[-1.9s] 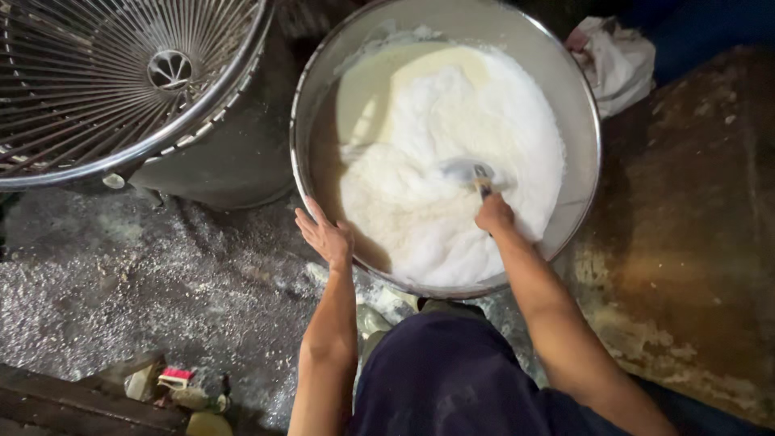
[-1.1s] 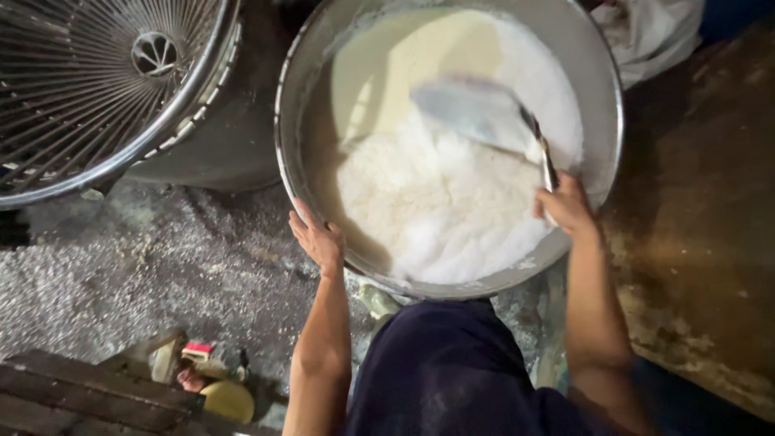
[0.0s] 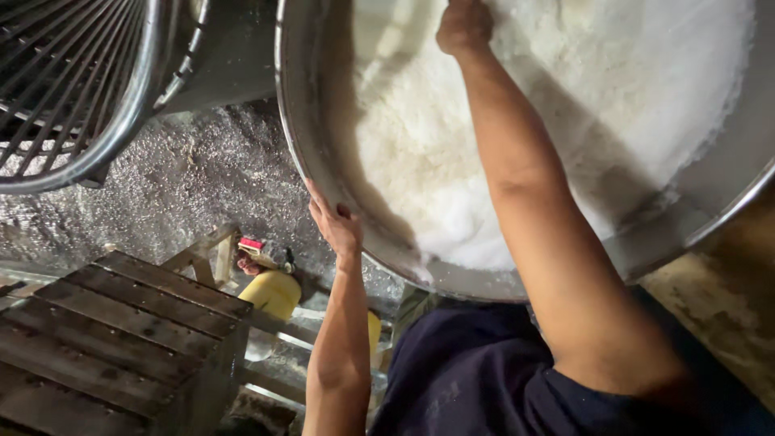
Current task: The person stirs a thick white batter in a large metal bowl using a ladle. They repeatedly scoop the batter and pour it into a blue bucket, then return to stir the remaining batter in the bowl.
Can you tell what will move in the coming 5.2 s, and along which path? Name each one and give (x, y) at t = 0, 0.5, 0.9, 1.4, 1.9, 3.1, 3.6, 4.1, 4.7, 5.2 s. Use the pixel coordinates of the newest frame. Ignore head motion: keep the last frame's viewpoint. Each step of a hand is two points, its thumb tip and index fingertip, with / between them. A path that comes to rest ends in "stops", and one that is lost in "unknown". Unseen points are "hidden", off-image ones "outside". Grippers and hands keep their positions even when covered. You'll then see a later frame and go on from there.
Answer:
large metal ladle with dark handle: (475, 5) (419, 41) (494, 104) (607, 192) (565, 38) (400, 35) hidden hidden outside (655, 123)
left hand: (340, 211)/(305, 178) (344, 207)/(307, 176) (354, 203)/(310, 175) (350, 190)/(304, 164) (343, 192)/(295, 166) (353, 196)/(316, 168) (357, 194)/(320, 166) (359, 190)/(322, 162) (358, 185)/(313, 161) (357, 190)/(311, 162)
right hand: (450, 26)/(454, 14) (441, 69)/(446, 67) (502, 146)/(518, 135) (621, 256)/(644, 239) (601, 157)/(607, 148) (455, 18)/(453, 11) unknown

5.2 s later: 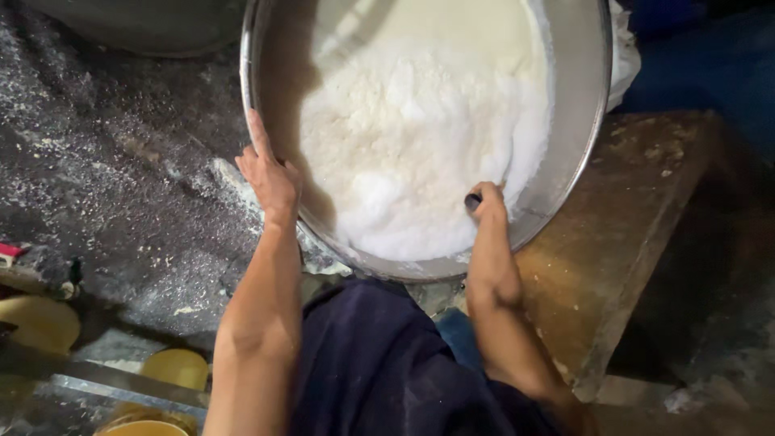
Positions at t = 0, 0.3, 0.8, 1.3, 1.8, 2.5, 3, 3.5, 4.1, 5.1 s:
large metal ladle with dark handle: (499, 179) (489, 150) (478, 78) (409, 41) (348, 46) (387, 138) (465, 194) (465, 99) (329, 10) (468, 61)
left hand: (280, 164)/(247, 114) (280, 167)/(243, 117) (273, 168)/(244, 118) (260, 165)/(227, 114) (247, 150)/(211, 103) (250, 142)/(209, 92) (242, 142)/(201, 89) (250, 149)/(215, 94) (231, 148)/(197, 96) (241, 151)/(205, 95)
right hand: (473, 183)/(478, 184) (459, 166)/(465, 168) (449, 112)/(449, 113) (395, 83)/(412, 69) (357, 108)/(370, 93) (412, 197)/(421, 181) (492, 251)/(498, 236) (492, 181)/(513, 156) (372, 51)/(374, 48) (453, 104)/(467, 100)

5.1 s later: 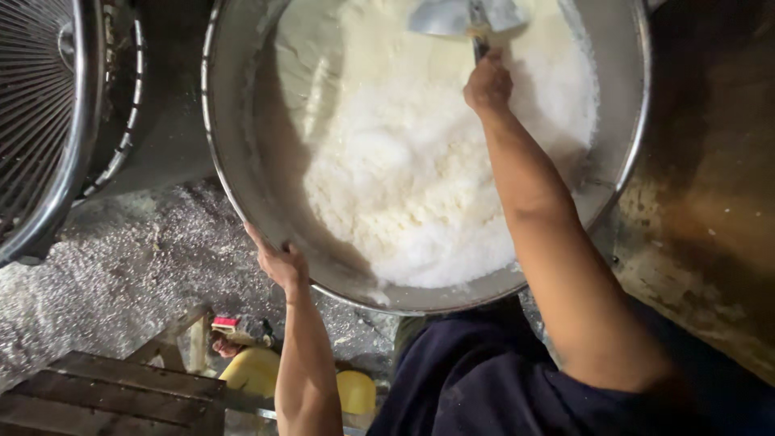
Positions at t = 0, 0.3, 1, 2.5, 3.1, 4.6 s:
large metal ladle with dark handle: (472, 17) (535, 43) (536, 149) (334, 89) (390, 146) (302, 78)
left hand: (288, 246)/(242, 225) (295, 242)/(249, 222) (301, 237)/(249, 217) (304, 239)/(258, 220) (296, 226)/(248, 211) (292, 236)/(245, 220)
right hand: (478, 74)/(493, 59) (516, 110)/(538, 99) (491, 172)/(493, 173) (370, 135)/(375, 115) (435, 186)/(443, 157) (369, 110)/(364, 92)

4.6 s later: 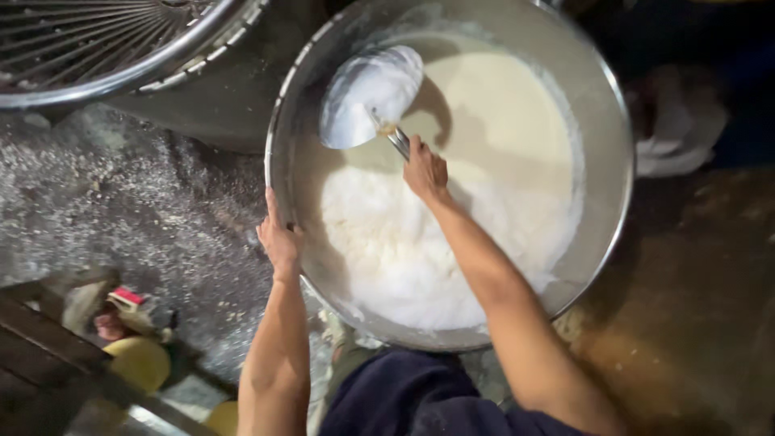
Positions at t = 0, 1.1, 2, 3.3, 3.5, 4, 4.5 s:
large metal ladle with dark handle: (375, 107) (464, 119) (539, 242) (443, 131) (411, 119) (369, 154) (392, 203)
left hand: (294, 226)/(265, 190) (291, 219)/(261, 181) (300, 226)/(274, 183) (296, 230)/(272, 195) (293, 227)/(272, 191) (301, 230)/(274, 188) (296, 212)/(275, 174)
right hand: (412, 157)/(417, 142) (474, 149)/(478, 148) (495, 253)/(497, 255) (420, 167)/(430, 168) (401, 157)/(413, 148) (376, 183)/(377, 183) (408, 247)/(413, 237)

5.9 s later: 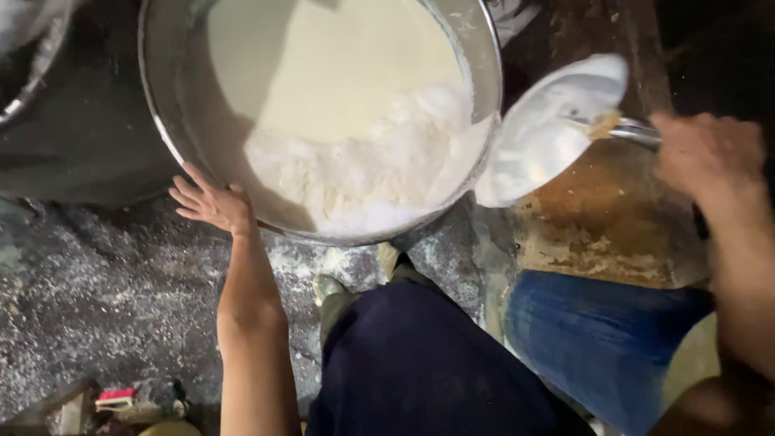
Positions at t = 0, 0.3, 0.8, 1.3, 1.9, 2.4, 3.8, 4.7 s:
large metal ladle with dark handle: (567, 128) (562, 102) (419, 25) (455, 111) (431, 108) (371, 86) (411, 147) (546, 131)
left hand: (232, 187)/(181, 162) (238, 191)/(194, 164) (228, 193)/(181, 168) (222, 203)/(187, 177) (241, 195)/(202, 170) (246, 187)/(209, 156) (231, 148)/(185, 120) (267, 138)/(234, 100)
right hand: (666, 152)/(662, 140) (643, 113)/(646, 104) (446, 90)/(460, 73) (431, 140)/(437, 139) (421, 142)/(426, 140) (377, 128)/(381, 129) (457, 178)/(459, 164) (609, 148)/(604, 148)

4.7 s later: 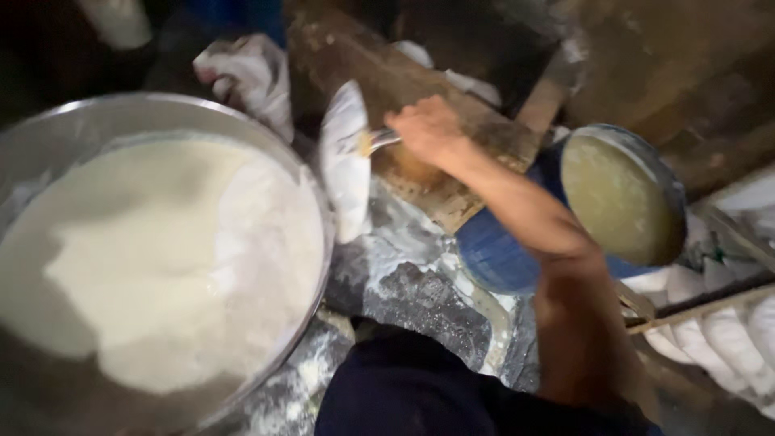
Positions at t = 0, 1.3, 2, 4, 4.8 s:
large metal ladle with dark handle: (351, 151) (302, 188) (215, 214) (287, 220) hidden
left hand: (150, 330)/(88, 334) (128, 404)/(59, 422) (137, 411)/(72, 429) unknown
right hand: (403, 128)/(402, 129) (303, 230)/(306, 229) (238, 259)/(247, 255) (343, 207)/(332, 192) unknown

